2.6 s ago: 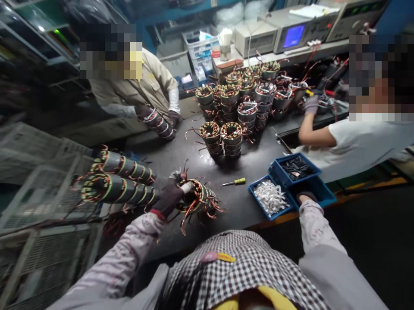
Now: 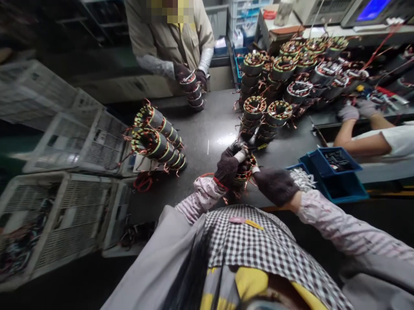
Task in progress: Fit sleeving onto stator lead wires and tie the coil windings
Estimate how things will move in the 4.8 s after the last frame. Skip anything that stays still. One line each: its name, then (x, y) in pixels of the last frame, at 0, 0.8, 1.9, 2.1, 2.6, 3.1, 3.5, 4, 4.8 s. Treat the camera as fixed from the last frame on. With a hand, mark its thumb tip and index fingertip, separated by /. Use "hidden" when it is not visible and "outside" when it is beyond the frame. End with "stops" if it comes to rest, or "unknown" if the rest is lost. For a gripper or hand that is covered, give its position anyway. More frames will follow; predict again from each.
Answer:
copper-wound stator with yellow-green rim: (242, 165) (252, 166) (257, 161) (245, 164) (244, 166) (259, 164) (259, 168) (257, 161) (254, 164)
bunch of short black sleeves: hidden (276, 164) hidden hidden hidden hidden (269, 155) hidden hidden
left hand: (253, 151)/(245, 151) (259, 157)/(250, 156) (258, 158)/(249, 153) (260, 160)/(249, 153) (262, 162)/(248, 155) (265, 163)/(250, 155) (269, 158)/(252, 152) (261, 157)/(246, 154) (258, 158)/(245, 157)
right hand: (258, 180)/(254, 181) (273, 167)/(269, 164) (266, 168)/(261, 166) (257, 174)/(252, 173) (253, 171)/(250, 173) unknown

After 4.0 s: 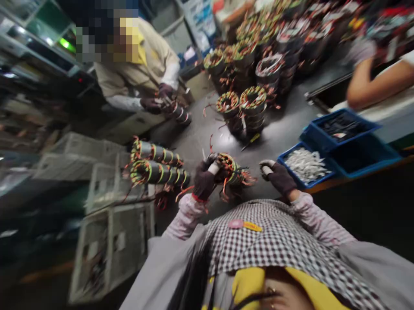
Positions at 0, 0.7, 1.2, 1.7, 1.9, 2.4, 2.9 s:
left hand: (225, 162)/(217, 161) (228, 162)/(220, 162) (235, 161)/(227, 160) unknown
right hand: (260, 170)/(258, 168) (245, 175)/(243, 178) (245, 163)/(242, 156) (253, 176)/(252, 178) (251, 175)/(249, 177) (248, 178)/(247, 179) unknown

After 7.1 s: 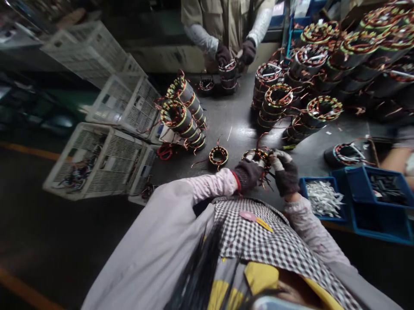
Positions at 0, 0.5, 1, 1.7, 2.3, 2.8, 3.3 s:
copper-wound stator with yellow-green rim: (258, 162) (254, 162) (214, 151) stops
left hand: (258, 179)/(263, 165) (260, 177)/(258, 170) (223, 162)/(219, 156) (254, 180)/(254, 173) (252, 180)/(253, 175) (256, 174)/(255, 174) (246, 161)/(247, 162)
right hand: (272, 155)/(272, 156) (275, 149)/(277, 144) unknown

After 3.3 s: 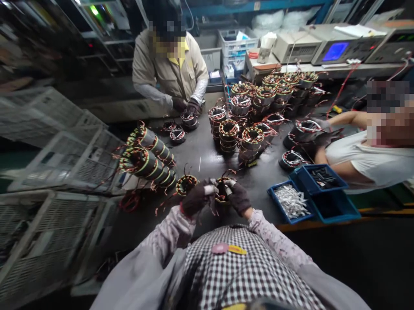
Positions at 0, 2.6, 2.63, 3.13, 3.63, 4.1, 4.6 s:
copper-wound stator with yellow-green rim: (221, 187) (182, 182) stops
left hand: (216, 187)/(219, 188) (191, 195)/(186, 189) (191, 196)/(186, 190) (223, 202)/(225, 192) unknown
right hand: (225, 188)/(222, 185) (250, 194)/(249, 191) (248, 194)/(247, 191) (233, 194)/(233, 196) (235, 185)/(237, 190) (238, 201)/(235, 201) (242, 187)/(240, 189)

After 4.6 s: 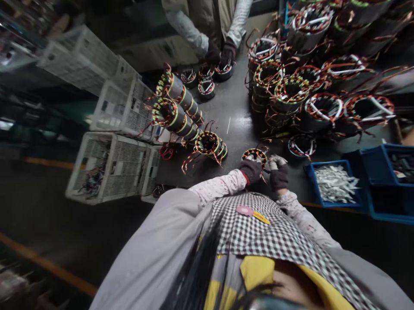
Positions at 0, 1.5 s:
copper-wound stator with yellow-green rim: (254, 160) (198, 141)
left hand: (259, 171)/(256, 164) (217, 159)/(220, 144)
right hand: (273, 157)/(270, 158) (261, 166)/(259, 167)

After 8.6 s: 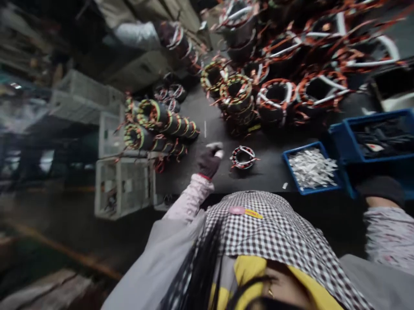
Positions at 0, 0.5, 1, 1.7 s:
left hand: (220, 153)/(222, 147) (248, 169)/(244, 162) stops
right hand: (353, 171)/(355, 175) (300, 172)/(300, 166) (263, 162)/(264, 162) (253, 166)/(255, 164)

